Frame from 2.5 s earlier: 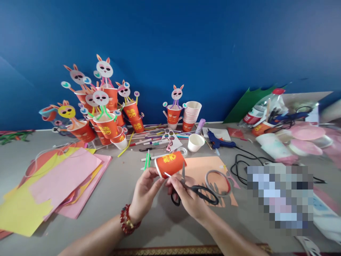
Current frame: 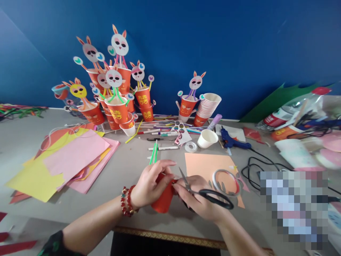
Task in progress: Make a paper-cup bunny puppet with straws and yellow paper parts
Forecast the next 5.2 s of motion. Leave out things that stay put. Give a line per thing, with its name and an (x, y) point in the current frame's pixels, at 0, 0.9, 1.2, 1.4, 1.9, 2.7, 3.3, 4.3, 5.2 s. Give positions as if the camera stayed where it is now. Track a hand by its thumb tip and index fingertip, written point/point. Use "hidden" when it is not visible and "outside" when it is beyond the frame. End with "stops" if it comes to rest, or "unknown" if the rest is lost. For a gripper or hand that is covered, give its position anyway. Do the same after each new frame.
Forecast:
red paper cup with gold print: (164, 195) (160, 201) (159, 203) (159, 204) (162, 194) (171, 173) (177, 180) (177, 174) (177, 172)
black-handled scissors: (196, 193) (199, 214) (194, 223) (194, 226) (212, 189) (211, 181) (207, 176) (211, 179) (206, 181)
left hand: (171, 175)/(177, 164) (175, 180)/(180, 166) (177, 184)/(181, 168) (178, 185)/(182, 169) (169, 169)/(171, 157) (170, 169)/(171, 149) (173, 180)/(176, 156) (175, 173)/(178, 158) (175, 175)/(176, 157)
right hand: (176, 184)/(184, 201) (178, 196)/(182, 202) (176, 203)/(180, 204) (175, 203)/(179, 205) (193, 175)/(196, 190) (193, 164)/(188, 173) (191, 161)/(187, 172) (196, 163)/(187, 169) (190, 166)/(192, 176)

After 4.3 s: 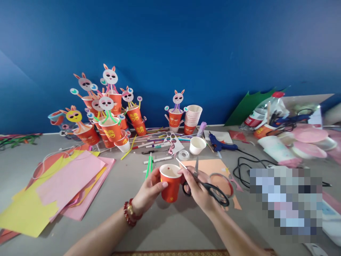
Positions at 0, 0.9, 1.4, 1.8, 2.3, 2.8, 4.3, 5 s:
red paper cup with gold print: (170, 183) (170, 181) (170, 181) (171, 183) (166, 173) (165, 174) (160, 170) (159, 168)
black-handled scissors: (200, 183) (197, 186) (196, 185) (194, 185) (194, 198) (192, 196) stops
left hand: (167, 182)/(170, 167) (168, 185)/(168, 167) (169, 185)/(167, 166) (169, 186)/(172, 183) (160, 174)/(162, 174) (162, 175)/(163, 174) (162, 177)/(164, 177) (161, 177)/(163, 178)
right hand: (185, 170)/(179, 177) (181, 173)/(185, 184) (181, 173)/(184, 184) (178, 172)/(179, 182) (177, 184)/(181, 200) (175, 181)/(182, 197) (173, 183)/(173, 196) (173, 182)/(172, 196)

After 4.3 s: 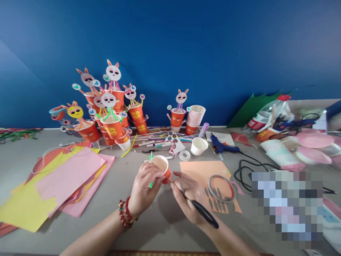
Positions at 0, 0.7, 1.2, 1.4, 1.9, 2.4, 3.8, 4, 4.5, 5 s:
black-handled scissors: (192, 201) (192, 198) (189, 191) (190, 194) (189, 189) (191, 200) (188, 188) (191, 193) (191, 189) (191, 196)
right hand: (174, 184)/(174, 197) (174, 183)/(173, 197) (175, 179)/(173, 195) (174, 181)/(172, 194) (175, 178)/(173, 194) (175, 184)/(175, 195) (175, 177)/(169, 190) (174, 182)/(175, 195) (174, 178)/(171, 191) (175, 183)/(178, 194)

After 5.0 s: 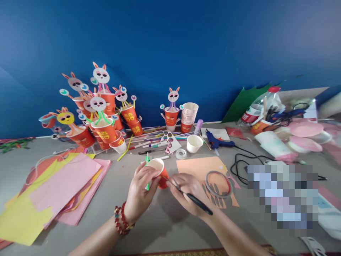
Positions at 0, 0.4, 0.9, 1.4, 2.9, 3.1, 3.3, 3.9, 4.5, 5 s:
red paper cup with gold print: (158, 174) (160, 168) (159, 169) (163, 172) (170, 167) (170, 165) (170, 164) (165, 163) (162, 168) (154, 178)
left hand: (158, 177)/(162, 175) (157, 177)/(160, 174) (160, 178)/(160, 179) (161, 183)/(165, 184) (162, 182)/(163, 186) (164, 182)/(163, 185) (162, 179)/(162, 180) (161, 180)/(161, 178) (159, 182)/(150, 154) (158, 188)/(157, 165)
right hand: (171, 183)/(174, 194) (171, 183)/(176, 196) (169, 183)/(174, 197) (167, 183)/(170, 197) (170, 184)/(166, 192) unknown

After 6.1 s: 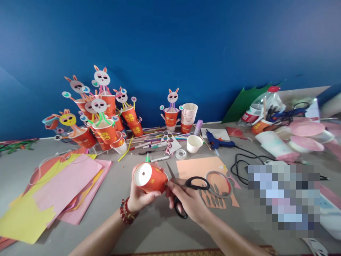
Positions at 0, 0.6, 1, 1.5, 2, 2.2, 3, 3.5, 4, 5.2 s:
red paper cup with gold print: (151, 178) (150, 180) (152, 178) (154, 180) (153, 179) (152, 179) (150, 174) (163, 185) (169, 189) (167, 189)
black-handled scissors: (182, 188) (181, 185) (181, 187) (181, 203) (185, 191) (182, 187) (187, 185) (190, 174) (188, 173) (193, 167)
left hand: (160, 192)/(152, 164) (161, 191)/(152, 166) (158, 183)/(152, 163) (158, 183)/(158, 169) (155, 185)/(156, 168) (159, 191)/(155, 167) (143, 169)/(159, 167) (147, 178)/(159, 161) (171, 209)/(171, 174) (166, 216)/(166, 177)
right hand: (169, 181)/(168, 197) (169, 179)/(168, 194) (168, 183)/(172, 200) (166, 192)/(167, 200) (170, 186)/(176, 203) (169, 182)/(171, 199) (168, 186)/(169, 184) (174, 174)/(177, 179) (173, 177)/(174, 177) (181, 165)/(177, 170)

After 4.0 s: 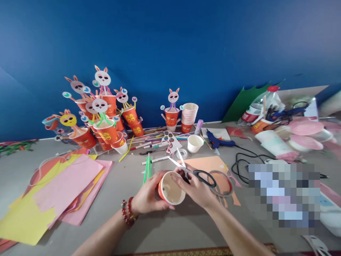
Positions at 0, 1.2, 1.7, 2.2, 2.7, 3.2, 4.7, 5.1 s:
red paper cup with gold print: (171, 188) (169, 189) (160, 183) (151, 174) (153, 173) (151, 174) (165, 180) (161, 191)
black-handled scissors: (190, 172) (195, 167) (181, 178) (172, 185) (173, 185) (174, 186) (172, 201) (172, 201)
left hand: (173, 208)/(173, 174) (168, 216)/(167, 176) (152, 192)/(164, 172) (145, 173)/(160, 170) (146, 172)/(159, 168) (141, 168)/(158, 163) (170, 194)/(168, 169) (162, 202)/(161, 177)
right hand: (175, 176)/(175, 176) (183, 164)/(179, 169) (179, 175)/(173, 168) (179, 179)/(172, 177) (176, 168)/(172, 169) (175, 167)/(173, 172) (165, 189)/(167, 164) (167, 194)/(162, 172)

